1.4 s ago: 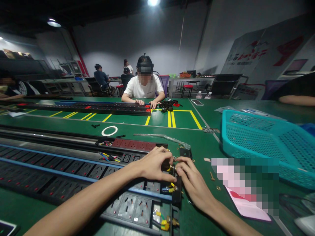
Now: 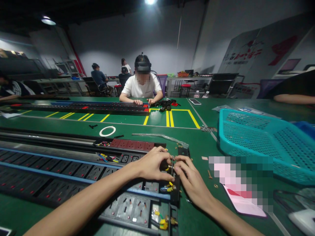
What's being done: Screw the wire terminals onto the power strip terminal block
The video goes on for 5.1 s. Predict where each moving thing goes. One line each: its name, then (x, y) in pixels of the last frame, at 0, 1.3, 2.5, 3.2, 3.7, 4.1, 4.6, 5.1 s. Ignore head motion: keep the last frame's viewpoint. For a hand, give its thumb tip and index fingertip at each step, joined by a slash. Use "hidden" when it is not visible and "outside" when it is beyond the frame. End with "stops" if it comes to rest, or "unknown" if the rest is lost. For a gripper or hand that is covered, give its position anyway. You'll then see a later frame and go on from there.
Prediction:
right hand: (176, 167)/(173, 171) (177, 166)/(173, 169) (176, 167)/(173, 169) (177, 167)/(173, 170) (179, 166)/(173, 170) (183, 161)/(179, 159) (210, 205)/(196, 197) (215, 214)/(190, 196)

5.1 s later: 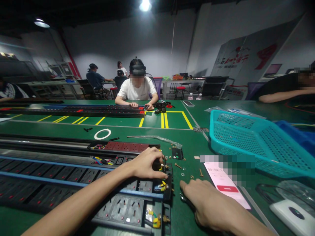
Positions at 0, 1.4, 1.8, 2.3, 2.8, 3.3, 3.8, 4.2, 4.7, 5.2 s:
small silver wrench: (185, 199) (182, 172) (183, 173) (181, 159) (174, 167) (173, 162) (176, 153) (178, 154) (178, 154) (182, 153)
right hand: (205, 210)/(183, 194) (184, 174)/(184, 177) (184, 174)/(186, 176) (174, 160)/(173, 163) (169, 168)/(170, 171) (168, 166)/(168, 168) (171, 155)/(172, 157) (171, 155)/(173, 159) (172, 152)/(173, 157) (176, 150)/(177, 154)

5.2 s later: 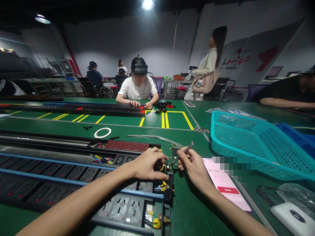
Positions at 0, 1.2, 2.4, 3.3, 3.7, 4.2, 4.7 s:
small silver wrench: (184, 153) (175, 155) (172, 161) (171, 168) (173, 164) (178, 155) (183, 153)
right hand: (177, 150)/(179, 154) (168, 158)/(170, 162) (171, 165)/(168, 168) (172, 170)/(166, 170) (173, 167)/(168, 169) (172, 156)/(173, 162) (177, 156)/(175, 159)

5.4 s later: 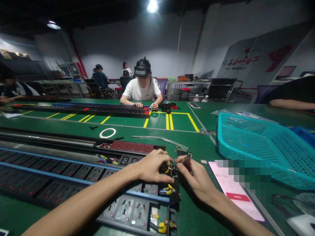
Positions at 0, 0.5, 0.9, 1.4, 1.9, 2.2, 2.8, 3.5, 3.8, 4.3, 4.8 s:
small silver wrench: (183, 161) (182, 160) (181, 173) (183, 158) (189, 161) (178, 177) (186, 156) (176, 169) (181, 159) (180, 171) (182, 156)
right hand: (178, 164)/(176, 167) (178, 156)/(179, 166) (180, 174)/(175, 173) (177, 160)/(176, 164) (181, 163)/(179, 165) (178, 176)/(171, 175) (179, 156)/(180, 162) (176, 171)/(172, 173) (175, 159)/(177, 165) (179, 171)/(174, 170) (176, 160)/(176, 164)

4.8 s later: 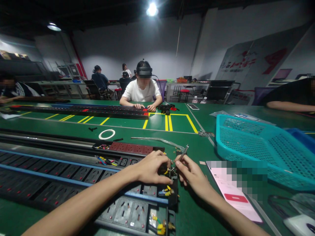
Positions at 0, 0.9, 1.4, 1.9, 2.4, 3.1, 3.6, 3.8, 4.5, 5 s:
small silver wrench: (181, 157) (178, 176) (177, 169) (180, 159) (190, 156) (178, 167) (184, 156) (187, 161) (180, 159) (178, 171)
right hand: (175, 162)/(175, 166) (176, 178)/(168, 176) (177, 174)/(170, 173) (174, 163)/(174, 166) (181, 159)/(181, 161) (174, 171)/(170, 172) (179, 157)/(179, 163) (180, 165)/(177, 166) (174, 160)/(176, 167) (176, 173)/(170, 172)

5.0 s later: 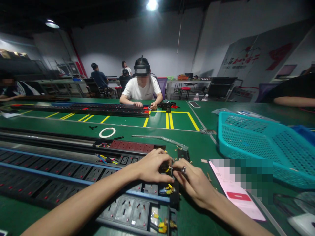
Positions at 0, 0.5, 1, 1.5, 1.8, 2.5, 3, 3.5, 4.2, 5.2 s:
small silver wrench: (179, 169) (182, 156) (186, 164) (181, 160) (183, 156) (182, 171) (182, 171) (173, 175) (181, 157) (172, 175)
right hand: (178, 171)/(172, 170) (176, 159)/(177, 165) (179, 167)/(176, 168) (175, 166)/(175, 168) (178, 158)/(178, 164) (179, 173)/(175, 173) (179, 172)/(173, 171) (176, 174)/(168, 172) (175, 158)/(175, 161) (176, 174)/(169, 174)

